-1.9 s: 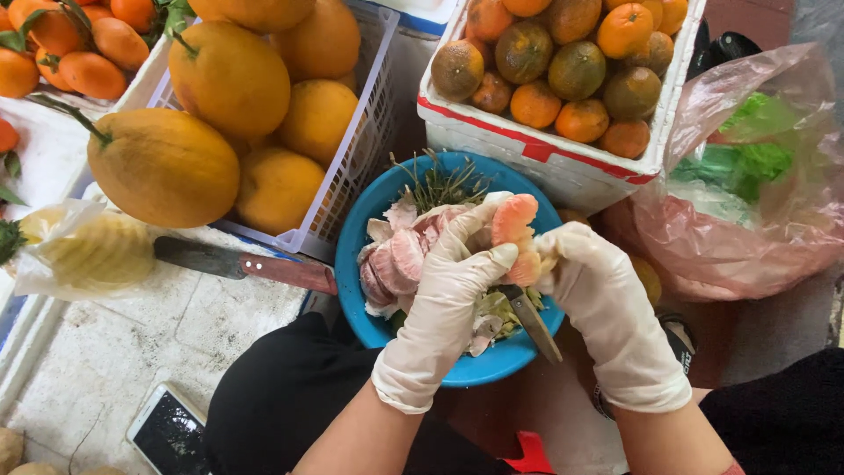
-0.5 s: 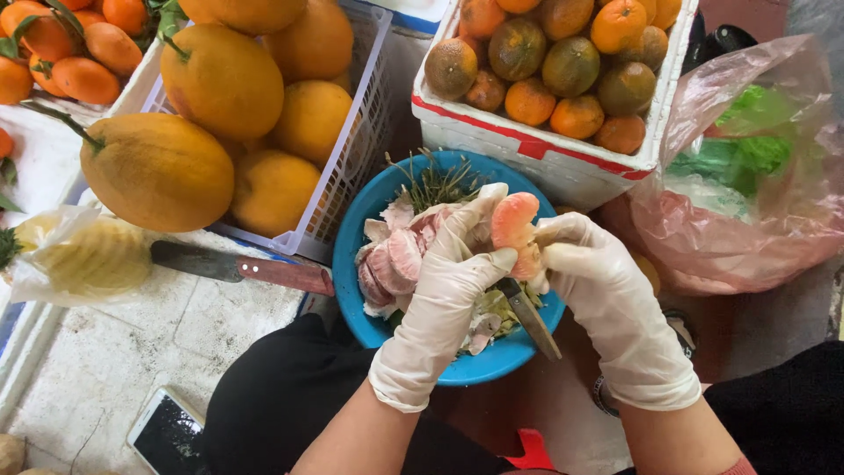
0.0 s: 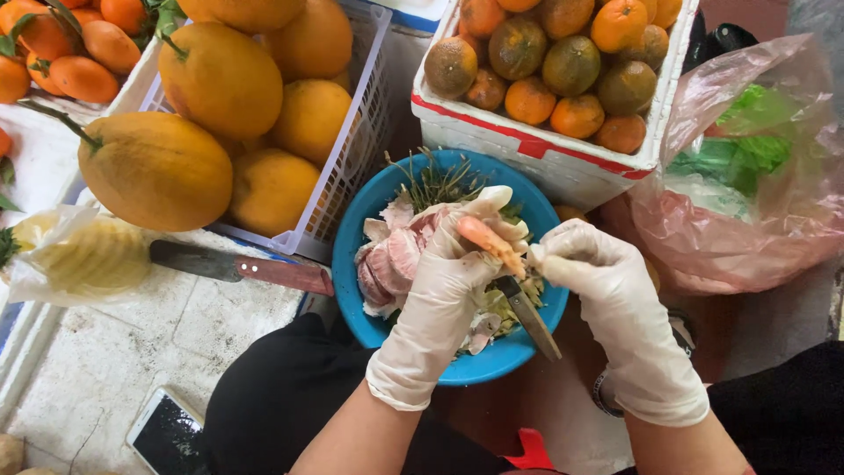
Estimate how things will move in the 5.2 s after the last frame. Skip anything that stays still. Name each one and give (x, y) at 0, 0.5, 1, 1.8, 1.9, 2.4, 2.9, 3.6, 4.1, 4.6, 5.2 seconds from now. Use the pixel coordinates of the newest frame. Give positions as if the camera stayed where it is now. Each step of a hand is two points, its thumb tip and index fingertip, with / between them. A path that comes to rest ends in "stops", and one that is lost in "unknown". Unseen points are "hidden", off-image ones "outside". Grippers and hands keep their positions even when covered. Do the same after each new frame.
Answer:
pink pomelo segment: (492, 243) (492, 240) (496, 243) (443, 247) (437, 241) (440, 238) (430, 241) (433, 243) (443, 249) (451, 251) (471, 260)
dark-bladed knife with pale wooden handle: (526, 314) (526, 314) (526, 314) (507, 286) (501, 281) (544, 316) (517, 339) (514, 335) (503, 330) (485, 318) (523, 289)
left hand: (508, 246)/(497, 200) (506, 245)/(493, 198) (514, 261)/(497, 200) (415, 200)/(452, 192) (402, 189)/(438, 190) (409, 192)/(453, 195) (390, 204)/(440, 212) (388, 207)/(442, 205) (414, 202)/(453, 207) (430, 203)/(462, 212) (445, 206)/(461, 204)
right hand: (538, 267)/(538, 257) (542, 264)/(538, 253) (514, 261)/(514, 226) (506, 327)/(513, 260) (527, 320)/(504, 263) (533, 288)/(522, 253) (497, 354)/(492, 270) (501, 352)/(499, 269) (490, 349)/(486, 265) (480, 337)/(467, 269) (520, 291)/(496, 230)

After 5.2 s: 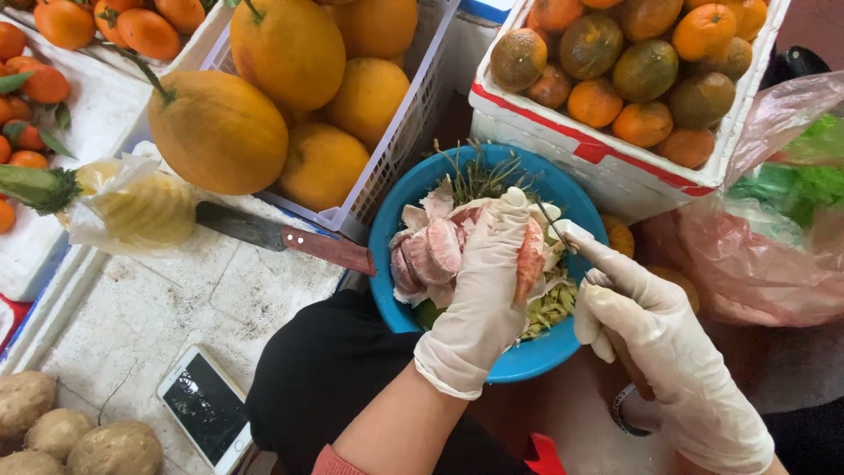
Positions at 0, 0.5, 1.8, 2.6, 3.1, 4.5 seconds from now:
pink pomelo segment: (529, 257) (527, 258) (529, 238) (550, 271) (549, 279) (553, 300)
dark-bladed knife with pale wooden handle: (596, 293) (682, 228) (572, 306) (633, 316) (681, 265) (597, 307)
left hand: (510, 200)/(524, 200) (504, 194)/(555, 204) (511, 197)/(550, 199) (566, 216)/(578, 228) (571, 217)/(613, 228) (571, 227)/(604, 231)
right hand: (586, 294)/(564, 230) (679, 200)/(648, 165) (541, 323)/(554, 238) (647, 293)/(618, 338) (703, 251)/(619, 201) (587, 329)/(585, 245)

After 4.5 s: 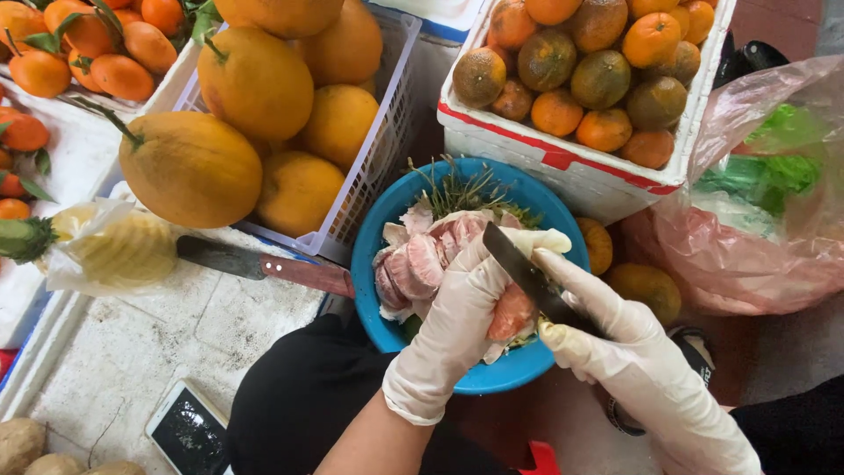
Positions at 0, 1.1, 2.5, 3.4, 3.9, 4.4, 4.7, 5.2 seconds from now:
pink pomelo segment: (512, 309) (503, 306) (519, 308) (465, 257) (465, 251) (498, 238) (506, 248) (500, 270)
dark-bladed knife with pale wooden handle: (561, 311) (565, 336) (574, 317) (559, 309) (521, 313) (530, 335) stops
left hand: (521, 238)/(555, 239) (522, 245)/(558, 240) (536, 235)/(571, 195) (446, 198)/(463, 162) (441, 200)/(459, 170) (460, 192)/(492, 179) (495, 192)/(500, 204) (465, 239)/(484, 209)
right hand: (551, 334)/(546, 252) (553, 354)/(544, 265) (580, 327)/(523, 258) (541, 284)/(539, 257) (513, 316)/(525, 273) (516, 290)/(524, 245) (553, 253)/(560, 202) (512, 267)/(504, 241)

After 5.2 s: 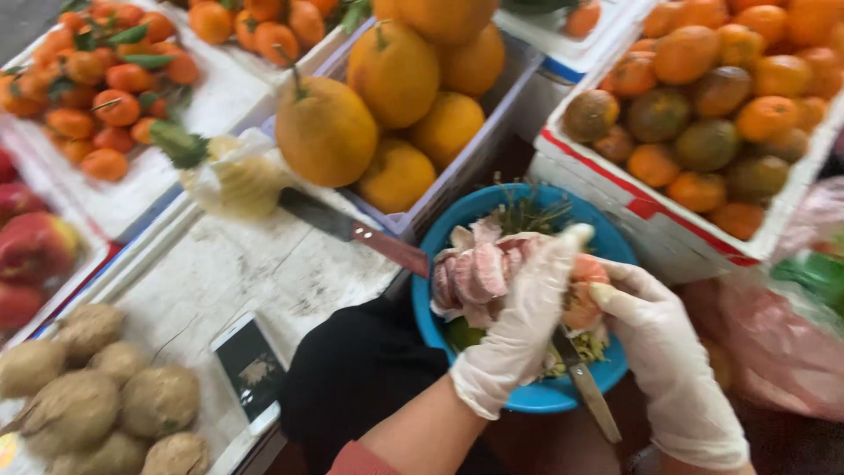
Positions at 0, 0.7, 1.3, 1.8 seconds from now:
pink pomelo segment: (584, 288) outside outside outside
left hand: (569, 247)/(587, 227) (568, 257)/(583, 257) (609, 334)/(635, 291) (574, 265)/(579, 276)
right hand: (593, 289)/(586, 265) outside outside outside

